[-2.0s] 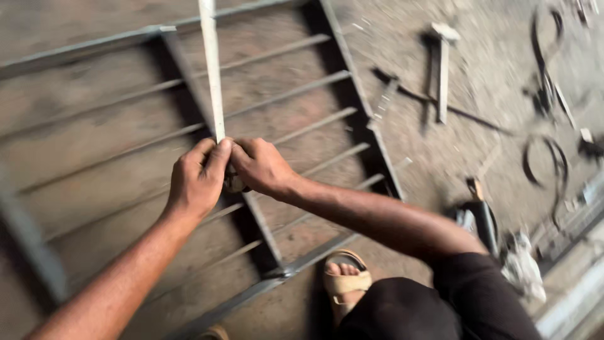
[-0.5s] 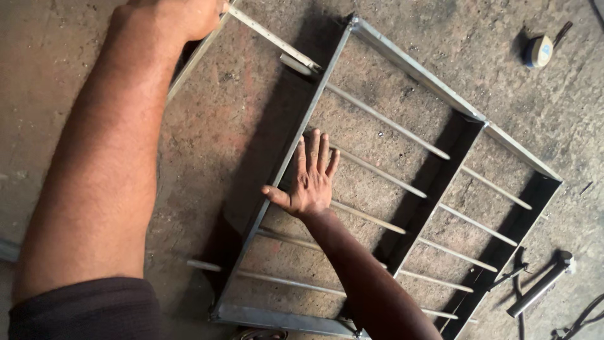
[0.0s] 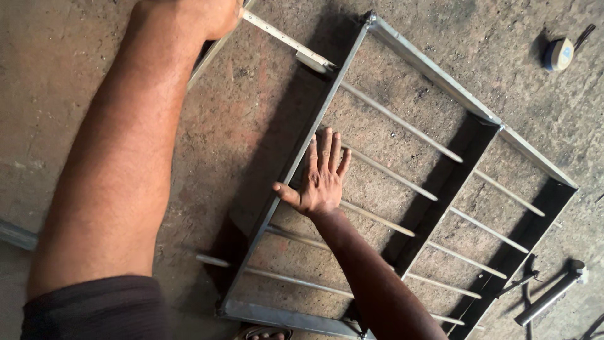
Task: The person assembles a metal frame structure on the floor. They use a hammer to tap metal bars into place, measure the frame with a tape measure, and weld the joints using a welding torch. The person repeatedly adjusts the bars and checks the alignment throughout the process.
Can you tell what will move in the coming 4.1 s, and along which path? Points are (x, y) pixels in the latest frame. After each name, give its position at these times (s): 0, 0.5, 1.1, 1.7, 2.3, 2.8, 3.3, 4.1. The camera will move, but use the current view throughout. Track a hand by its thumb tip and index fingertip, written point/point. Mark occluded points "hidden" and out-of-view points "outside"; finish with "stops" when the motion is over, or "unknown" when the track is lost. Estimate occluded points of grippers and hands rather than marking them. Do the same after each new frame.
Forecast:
tape measure with extended white blade: hidden (250, 14) (288, 181) (470, 244) (483, 259) (489, 261) stops
steel-handled hammer: (555, 291) (555, 291) (555, 291) (555, 291) (543, 282) (543, 272) (539, 258) (536, 258)
right hand: (273, 186)/(318, 135) (274, 183)/(320, 132) (334, 191)/(363, 146) outside (532, 295)/(545, 297) (549, 295)/(549, 283) (544, 280)/(546, 266) (539, 275)/(540, 263)

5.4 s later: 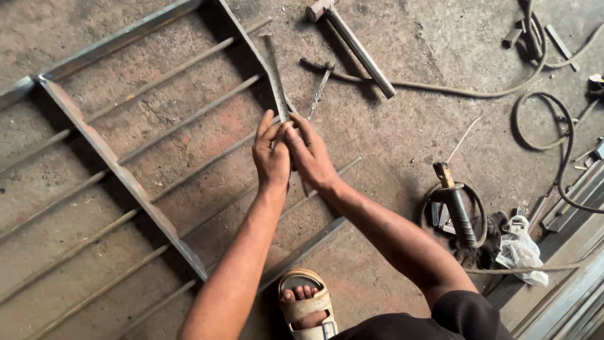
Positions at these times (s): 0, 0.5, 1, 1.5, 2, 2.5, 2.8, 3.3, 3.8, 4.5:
tape measure with extended white blade: (284, 123) (341, 79) (319, 5) (288, 12) (286, 12) (283, 15) (281, 16) (279, 15) (282, 8) (275, 155)
left hand: (283, 128)/(287, 120) (243, 82)/(214, 68) (249, 81)/(219, 68) (248, 79)/(220, 70) (247, 80)/(220, 72) (247, 79)/(220, 70) (247, 79)/(219, 70) (246, 76)/(218, 69) (247, 71)/(219, 63) (244, 113)/(222, 79)
right hand: (290, 133)/(286, 118) (340, 67)/(334, 75) outside/(324, 5) (290, 7)/(291, 4) (284, 6)/(287, 6) (282, 8)/(285, 6) (282, 8)/(284, 7) (281, 8)/(283, 7) (283, 1)/outside (278, 130)/(272, 133)

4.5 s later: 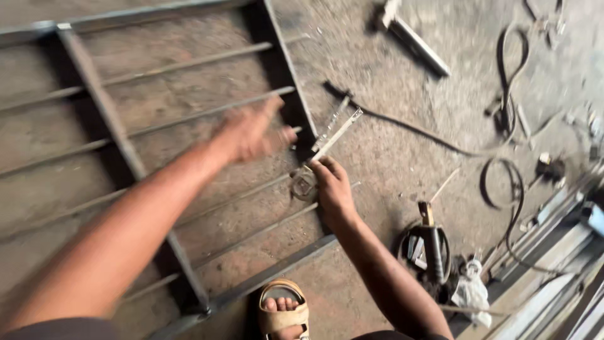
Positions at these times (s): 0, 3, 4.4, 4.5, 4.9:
tape measure with extended white blade: (306, 179) outside hidden hidden outside
left hand: (292, 133)/(275, 92) outside unknown
right hand: (316, 158)/(309, 157) outside outside outside outside

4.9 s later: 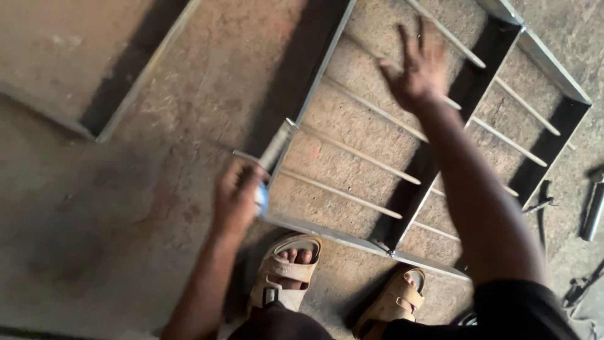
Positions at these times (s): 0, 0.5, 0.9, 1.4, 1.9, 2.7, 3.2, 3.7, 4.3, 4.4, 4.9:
tape measure with extended white blade: (261, 194) (355, 224) (361, 231) (514, 151) hidden hidden hidden hidden hidden hidden hidden
steel-handled hammer: (595, 206) (595, 206) (595, 206) (595, 206) (597, 206) (601, 206) (569, 198) (568, 207) (555, 199) stops
left hand: (261, 167)/(262, 172) (369, 205)/(362, 204) (390, 208)/(384, 192) (525, 177)/(522, 164) (514, 174)/(521, 160) (507, 180)/(520, 155) stops
right hand: (381, 64)/(404, 26) (562, 238)/(587, 224) (564, 293)/(580, 289) (549, 257)/(558, 257) (539, 239)/(540, 237) (583, 206)/(599, 196) (562, 194)/(567, 199) (570, 189)/(564, 186) (556, 180)/(552, 180) stops

